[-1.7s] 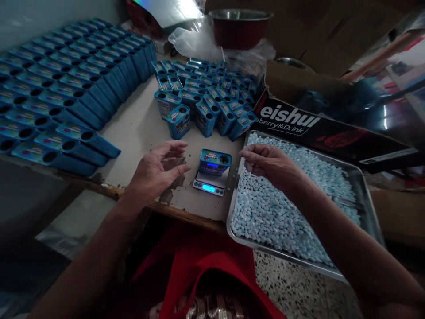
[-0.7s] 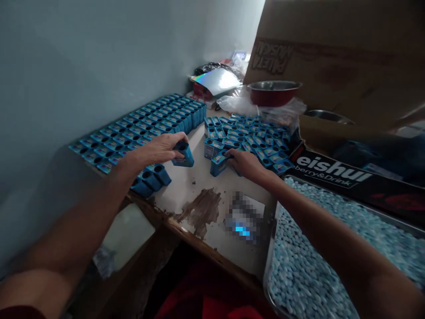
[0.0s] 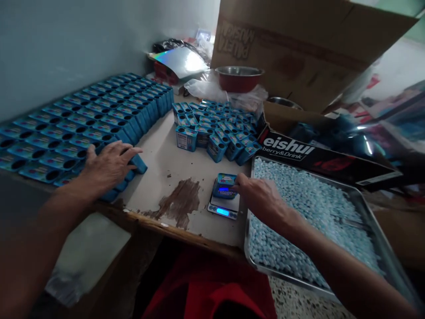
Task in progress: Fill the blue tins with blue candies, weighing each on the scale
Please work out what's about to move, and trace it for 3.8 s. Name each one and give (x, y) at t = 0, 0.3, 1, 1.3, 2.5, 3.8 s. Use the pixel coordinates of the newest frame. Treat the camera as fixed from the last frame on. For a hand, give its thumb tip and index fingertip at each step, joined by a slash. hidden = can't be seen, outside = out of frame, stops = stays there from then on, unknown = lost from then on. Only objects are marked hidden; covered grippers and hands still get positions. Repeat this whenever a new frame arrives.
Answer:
handful of blue candies: hidden hidden (264, 192) hidden (251, 179) hidden
left hand: (134, 161)/(138, 152) (136, 156)/(134, 154) (194, 183)/(196, 175) (197, 190)/(201, 182) (207, 193)/(213, 182) (208, 195)/(208, 184)
right hand: (237, 187)/(240, 187) (242, 189)/(242, 190) (262, 193)/(259, 186) unknown

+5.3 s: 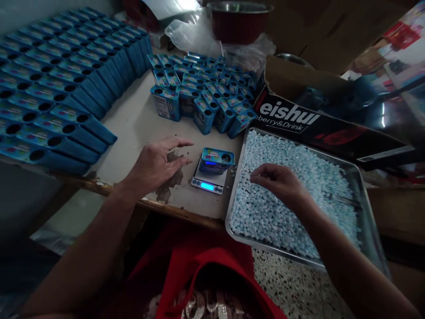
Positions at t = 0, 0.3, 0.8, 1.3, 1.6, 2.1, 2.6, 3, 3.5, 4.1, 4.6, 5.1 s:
blue candy tin: (216, 161) (216, 161) (216, 161) (216, 161) (222, 160) (232, 163) (114, 91) (93, 113) (96, 115) (100, 118) stops
blue candy tin: (166, 102) (166, 102) (166, 102) (166, 102) (166, 102) (166, 102) (166, 102) (166, 102) (185, 126) (211, 162) (215, 162) (215, 162)
left hand: (191, 158)/(193, 144) (194, 160)/(195, 145) (184, 163)/(187, 149) (202, 171)/(201, 139) (216, 163)/(221, 150) (221, 162)/(231, 153) (118, 99)/(122, 79) (95, 111)/(101, 106) (115, 118)/(114, 102) (213, 170)/(214, 154) (205, 165)/(199, 143) (175, 165)/(170, 154)
right hand: (248, 180)/(249, 180) (228, 189)/(219, 191) (242, 192)/(239, 191) (263, 176)/(263, 163) (244, 155)/(236, 155) (243, 166)/(242, 164) (258, 169)/(255, 162) (183, 111)/(178, 114) unknown

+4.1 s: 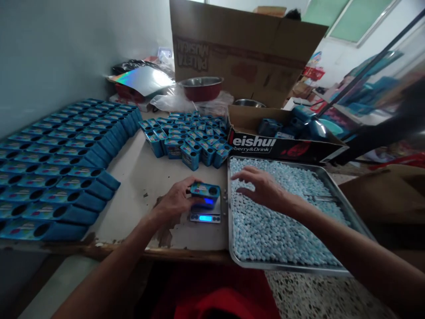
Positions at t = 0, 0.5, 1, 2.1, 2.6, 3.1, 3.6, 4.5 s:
handful of blue candies: hidden hidden (255, 195) (243, 179) (219, 184) (224, 180) (237, 190) hidden
left hand: (207, 202)/(205, 188) (200, 200)/(191, 182) (174, 206)/(167, 197) (202, 201)/(195, 184) (189, 201)/(178, 184) (186, 201)/(179, 188) (186, 199)/(179, 187) (204, 200)/(197, 180)
right hand: (237, 192)/(230, 186) (243, 202)/(243, 192) (250, 196)/(253, 199) (234, 190)/(240, 185) (217, 193)/(215, 190) (216, 183)/(217, 180) (236, 189)/(230, 184) (209, 184)/(212, 185)

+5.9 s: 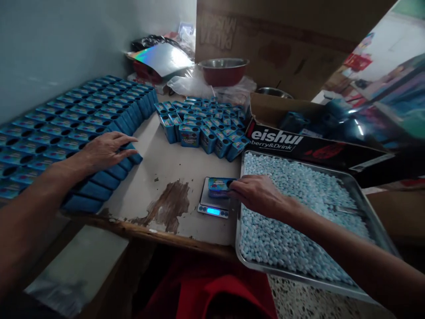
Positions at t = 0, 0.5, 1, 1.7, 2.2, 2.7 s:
handful of blue candies: hidden hidden (271, 193) (264, 186) (258, 180) (231, 179)
left hand: (139, 146)/(138, 141) (183, 173)/(182, 159) (195, 181)/(195, 169) (194, 188)/(196, 176) (201, 190)/(202, 174) (199, 190)/(199, 177)
right hand: (230, 192)/(236, 194) (263, 182)/(265, 188) (267, 199)/(264, 199) (265, 189)/(257, 192) (257, 184)/(250, 186) (234, 179)/(226, 184)

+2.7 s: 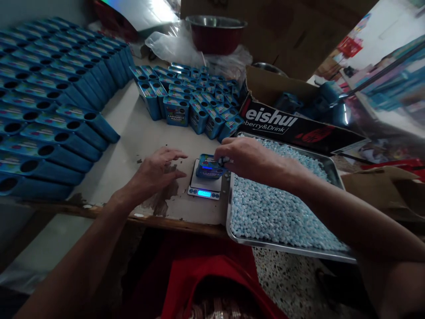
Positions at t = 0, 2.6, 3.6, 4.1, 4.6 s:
blue candy tin: (209, 167) hidden (102, 117) stops
blue candy tin: (214, 124) (214, 124) (211, 166) stops
handful of blue candies: hidden hidden hidden (271, 176) (245, 157)
right hand: (228, 160)/(218, 165) (223, 124)/(218, 132) (222, 170)/(223, 170) (268, 168)/(271, 166) (237, 161)/(238, 160)

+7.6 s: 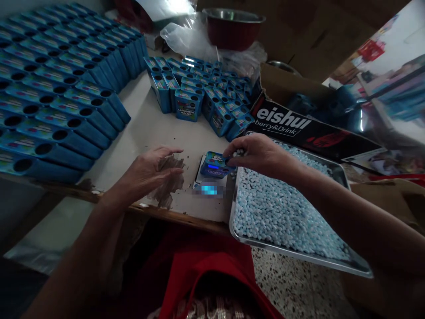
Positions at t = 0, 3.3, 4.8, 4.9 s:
handful of blue candies: (234, 155) hidden (229, 215) (227, 217)
right hand: (229, 162)/(224, 160) (226, 210)/(226, 201) (223, 210)/(226, 205) (221, 213)/(225, 207)

